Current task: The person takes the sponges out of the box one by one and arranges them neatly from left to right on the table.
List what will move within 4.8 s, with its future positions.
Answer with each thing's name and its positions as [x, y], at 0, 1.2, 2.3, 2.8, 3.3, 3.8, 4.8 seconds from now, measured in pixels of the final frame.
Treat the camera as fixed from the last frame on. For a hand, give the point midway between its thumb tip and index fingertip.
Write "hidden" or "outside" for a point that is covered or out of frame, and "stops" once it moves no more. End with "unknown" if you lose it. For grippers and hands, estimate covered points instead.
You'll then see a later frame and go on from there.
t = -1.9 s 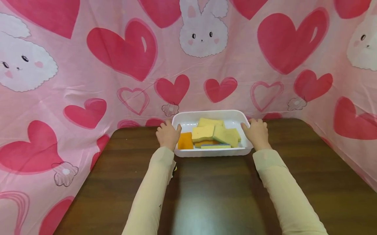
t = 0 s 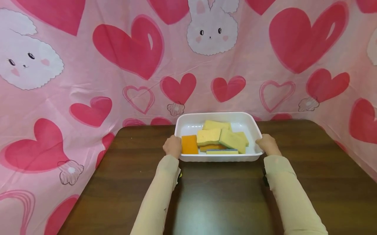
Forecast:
white plastic tray: [219, 137] [218, 149] [220, 160] [220, 165] stops
green-backed yellow sponge: [233, 140] [233, 140] [233, 140] [233, 140] [233, 140] [233, 140] [232, 172]
left hand: [176, 140] [171, 152] [169, 164] [168, 169] [166, 169] stops
right hand: [262, 142] [266, 156] [272, 169] [274, 173] [274, 174] [275, 173] [244, 181]

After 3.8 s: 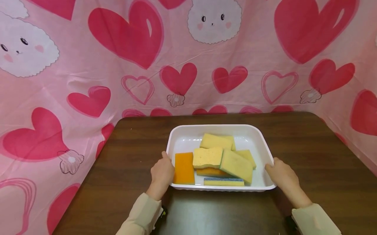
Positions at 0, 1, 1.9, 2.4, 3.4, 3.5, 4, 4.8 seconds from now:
green-backed yellow sponge: [237, 165] [236, 163] [235, 163] [237, 162] [243, 153] [244, 150] [258, 125] [270, 116]
right hand: [274, 165] [244, 173] [244, 173] [245, 170] [257, 159] [259, 157] [274, 135] [285, 121]

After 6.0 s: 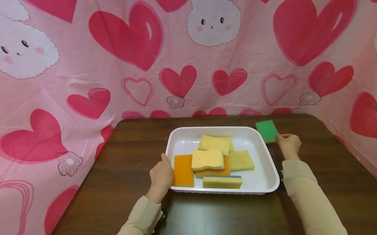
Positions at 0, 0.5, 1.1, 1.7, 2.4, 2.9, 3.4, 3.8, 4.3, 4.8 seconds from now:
right hand: [281, 137] [278, 141] [279, 143] [280, 143] [290, 136] [281, 131] [246, 156] [236, 174] [233, 183] [235, 182]

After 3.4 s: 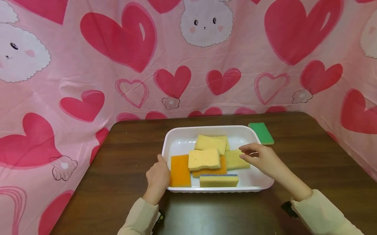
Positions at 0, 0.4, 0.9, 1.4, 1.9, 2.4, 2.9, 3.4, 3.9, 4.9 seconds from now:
blue-backed yellow sponge: [219, 181] [219, 181] [219, 180] [219, 180] [219, 181] [219, 179] [221, 172] [225, 155] [242, 131] [276, 120]
right hand: [241, 154] [232, 173] [230, 182] [231, 181] [232, 180] [233, 177] [236, 170] [244, 155] [262, 134] [293, 125]

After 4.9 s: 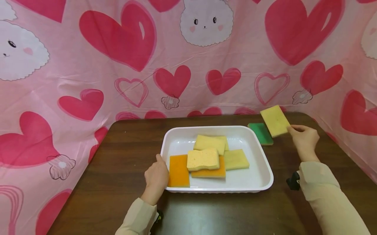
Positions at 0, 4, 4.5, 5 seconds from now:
blue-backed yellow sponge: [276, 121] [277, 133] stops

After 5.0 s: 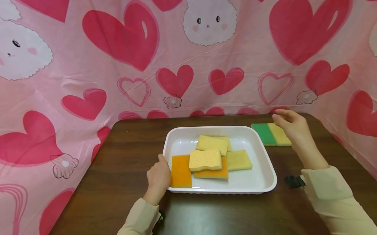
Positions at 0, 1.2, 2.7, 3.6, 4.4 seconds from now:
right hand: [276, 113] [217, 148] [216, 157] [219, 161] [222, 161]

